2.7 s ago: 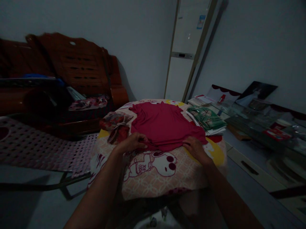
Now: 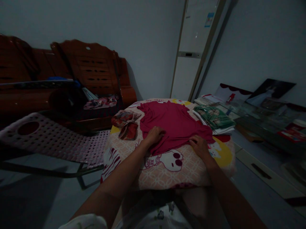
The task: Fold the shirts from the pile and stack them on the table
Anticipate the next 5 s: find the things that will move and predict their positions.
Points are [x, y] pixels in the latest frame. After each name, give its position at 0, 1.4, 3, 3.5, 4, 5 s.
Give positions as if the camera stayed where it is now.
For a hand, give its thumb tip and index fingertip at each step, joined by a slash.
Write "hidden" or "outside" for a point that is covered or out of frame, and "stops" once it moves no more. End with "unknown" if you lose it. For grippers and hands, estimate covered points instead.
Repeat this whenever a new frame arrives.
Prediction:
magenta T-shirt: [170, 125] [166, 123] [170, 130] [168, 130] [169, 133] [167, 134]
left hand: [163, 135]/[166, 134] [118, 117]/[115, 115] [139, 145]/[134, 147] [145, 122]/[143, 126] [147, 114]/[146, 116] [136, 109]/[135, 109]
right hand: [190, 140]/[188, 141] [173, 145]/[174, 142] [202, 153]/[199, 155] [183, 136]/[187, 141] [178, 134]/[179, 137] [178, 134]/[180, 138]

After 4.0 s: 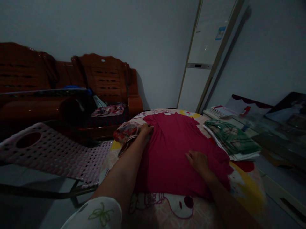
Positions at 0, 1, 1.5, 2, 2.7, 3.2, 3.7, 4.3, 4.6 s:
left hand: [153, 127]/[152, 129] [142, 120]/[141, 120] [145, 120]/[142, 118] [135, 145]/[140, 142] [144, 143]/[141, 144] [146, 139]/[144, 142] [144, 136]/[144, 135] [138, 135]/[138, 134] [146, 134]/[149, 130]
right hand: [187, 154]/[189, 158] [187, 155]/[190, 159] [187, 155]/[190, 158] [177, 158]/[179, 161] [139, 194]/[138, 184] [130, 210]/[135, 194] [126, 211]/[134, 196] [120, 197]/[120, 196] [132, 191]/[130, 192]

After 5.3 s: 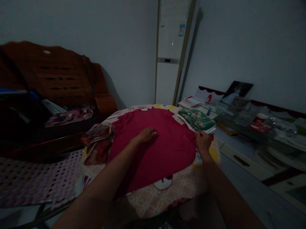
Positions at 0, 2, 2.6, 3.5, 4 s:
left hand: [156, 133]/[156, 133] [171, 149]/[173, 140] [171, 149]/[175, 141] [171, 147]/[172, 138] [166, 142]/[167, 136]

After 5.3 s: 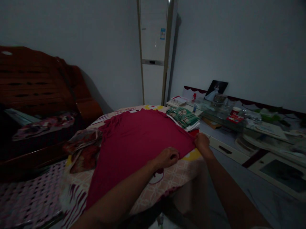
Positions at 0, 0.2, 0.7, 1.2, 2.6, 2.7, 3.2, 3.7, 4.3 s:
left hand: [178, 160]/[181, 159] [183, 173]/[189, 162] [136, 129]/[138, 130] [130, 123]/[129, 120] [140, 117]/[140, 117] [144, 120]/[143, 120] [141, 122]/[138, 117] [122, 126]/[121, 122] [118, 136]/[117, 133]
right hand: [197, 139]/[195, 138] [179, 136]/[177, 132] [151, 139]/[149, 134] [150, 142]/[148, 136] [150, 143]/[147, 136] [150, 143]/[147, 137] [150, 142]/[147, 136] [150, 142]/[147, 136] [151, 140]/[149, 136]

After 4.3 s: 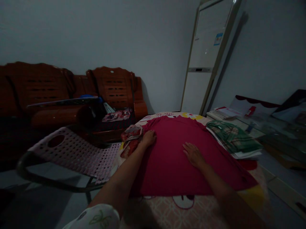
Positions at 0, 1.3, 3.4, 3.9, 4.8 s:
magenta T-shirt: [181, 151] [180, 152] [190, 153] [192, 152] [190, 150]
left hand: [155, 136]/[155, 133] [152, 156]/[144, 156] [172, 124]/[171, 125] [164, 130]/[165, 127] [169, 150]/[167, 143]
right hand: [184, 151]/[182, 146] [172, 159]/[168, 158] [181, 163]/[177, 156] [182, 171]/[178, 164] [185, 159]/[183, 156]

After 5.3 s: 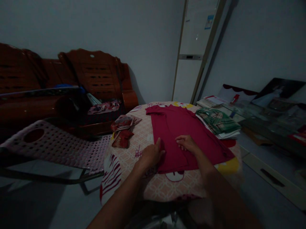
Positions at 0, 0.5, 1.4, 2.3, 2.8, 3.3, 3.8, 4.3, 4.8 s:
magenta T-shirt: [181, 135] [181, 135] [178, 136] [180, 135] [179, 134] [179, 134] [179, 134] [181, 135] [173, 136]
left hand: [164, 152]/[161, 139] [166, 155]/[165, 144] [157, 160]/[160, 151] [185, 161]/[184, 149] stops
right hand: [177, 142]/[175, 141] [182, 148]/[180, 148] [176, 156]/[175, 151] [207, 144]/[204, 142] [231, 147]/[229, 146] [227, 151]/[228, 151] [228, 147]/[230, 149] [228, 142]/[226, 141] [185, 156]/[184, 155]

